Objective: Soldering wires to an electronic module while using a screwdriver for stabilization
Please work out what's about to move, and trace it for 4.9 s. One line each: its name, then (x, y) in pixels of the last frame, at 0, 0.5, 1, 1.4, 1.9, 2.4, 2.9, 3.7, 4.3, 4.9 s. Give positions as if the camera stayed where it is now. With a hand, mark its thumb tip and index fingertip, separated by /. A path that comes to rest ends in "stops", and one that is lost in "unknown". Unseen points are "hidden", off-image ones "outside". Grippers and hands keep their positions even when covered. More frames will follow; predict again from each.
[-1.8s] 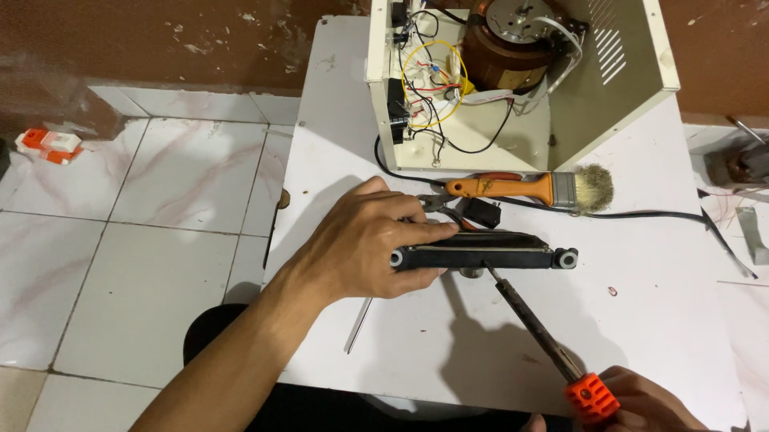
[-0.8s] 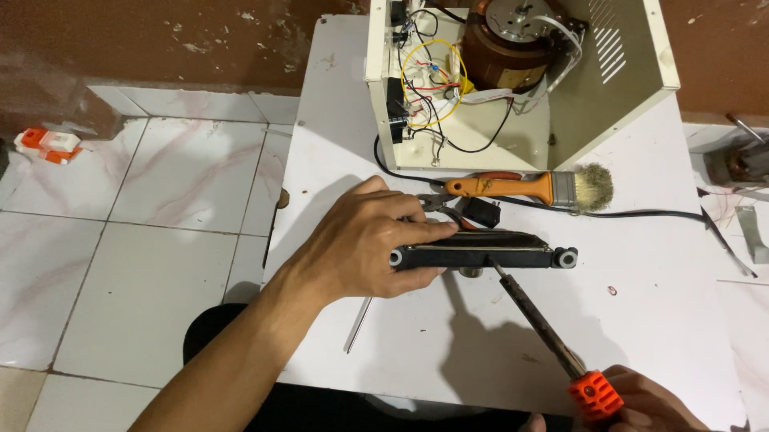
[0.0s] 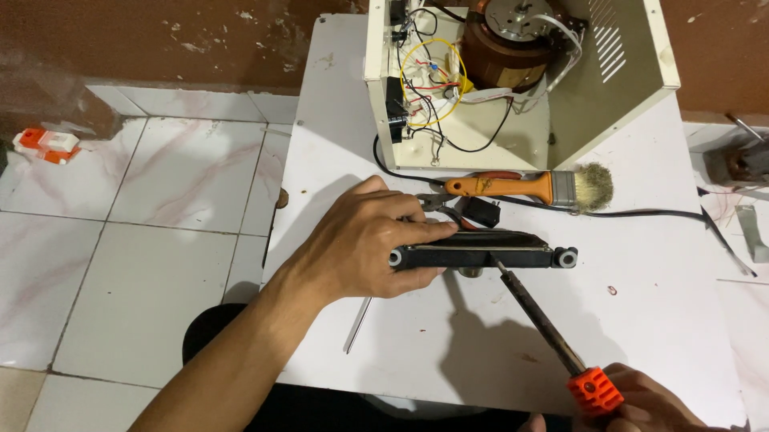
right hand: (604, 416)/(589, 411) outside/(578, 411) outside/(577, 427) outside (604, 430)/(590, 417) outside/(577, 428) outside/(578, 425) outside/(576, 431) outside/(579, 431) outside/(581, 428)

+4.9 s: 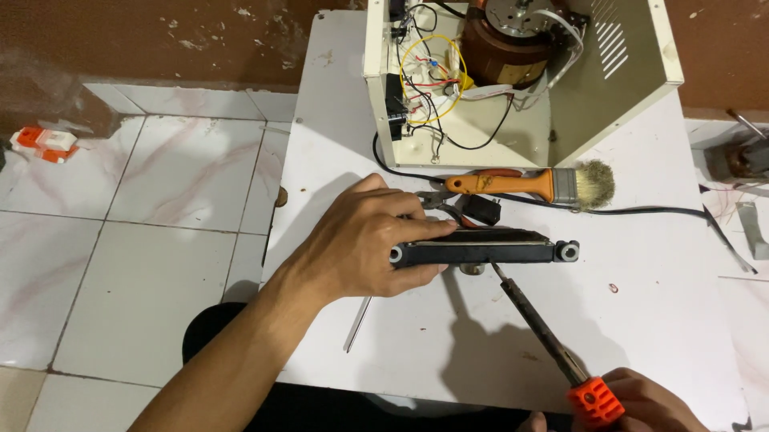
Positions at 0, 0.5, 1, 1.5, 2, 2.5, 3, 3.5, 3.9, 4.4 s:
soldering iron with orange handle: (561, 356) (560, 357) (558, 356) (558, 358) (551, 357) (546, 357) stops
right hand: outside/(582, 425) outside/(580, 426) outside/(582, 428) outside/(585, 425) outside/(579, 428) outside/(573, 428) outside/(580, 425) outside/(577, 425) outside/(574, 424) (549, 431)/(572, 426)

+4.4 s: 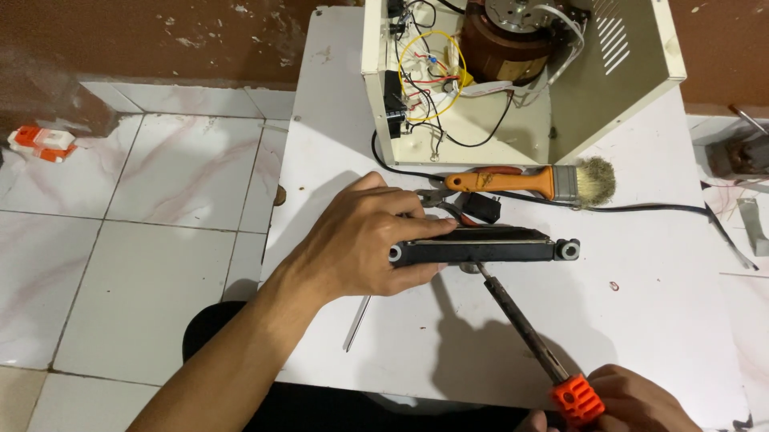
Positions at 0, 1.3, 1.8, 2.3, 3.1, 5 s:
soldering iron with orange handle: (544, 354) (553, 305) (536, 324) (526, 336) (532, 336) hidden
black rectangular electronic module: (483, 248) (478, 248) (483, 245) (483, 243) (484, 245) (468, 239)
right hand: (549, 430)/(572, 424) (578, 373)/(571, 363) unknown

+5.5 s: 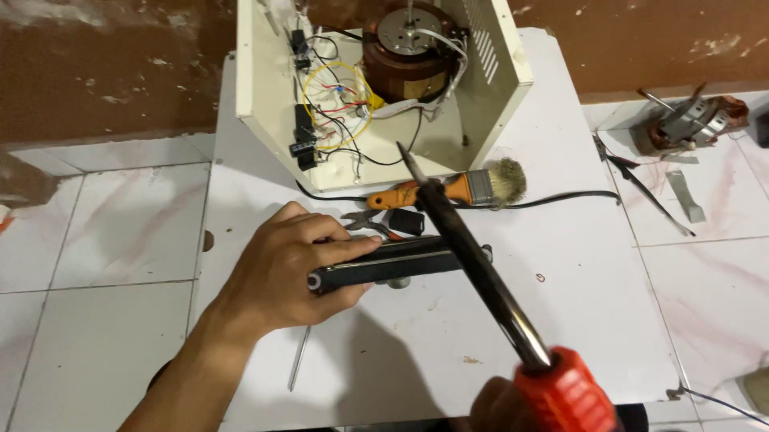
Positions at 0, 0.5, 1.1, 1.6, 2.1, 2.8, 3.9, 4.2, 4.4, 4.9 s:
soldering iron with orange handle: hidden (501, 314) (505, 337) (498, 339) (498, 337) (494, 339) (499, 339) (502, 337) stops

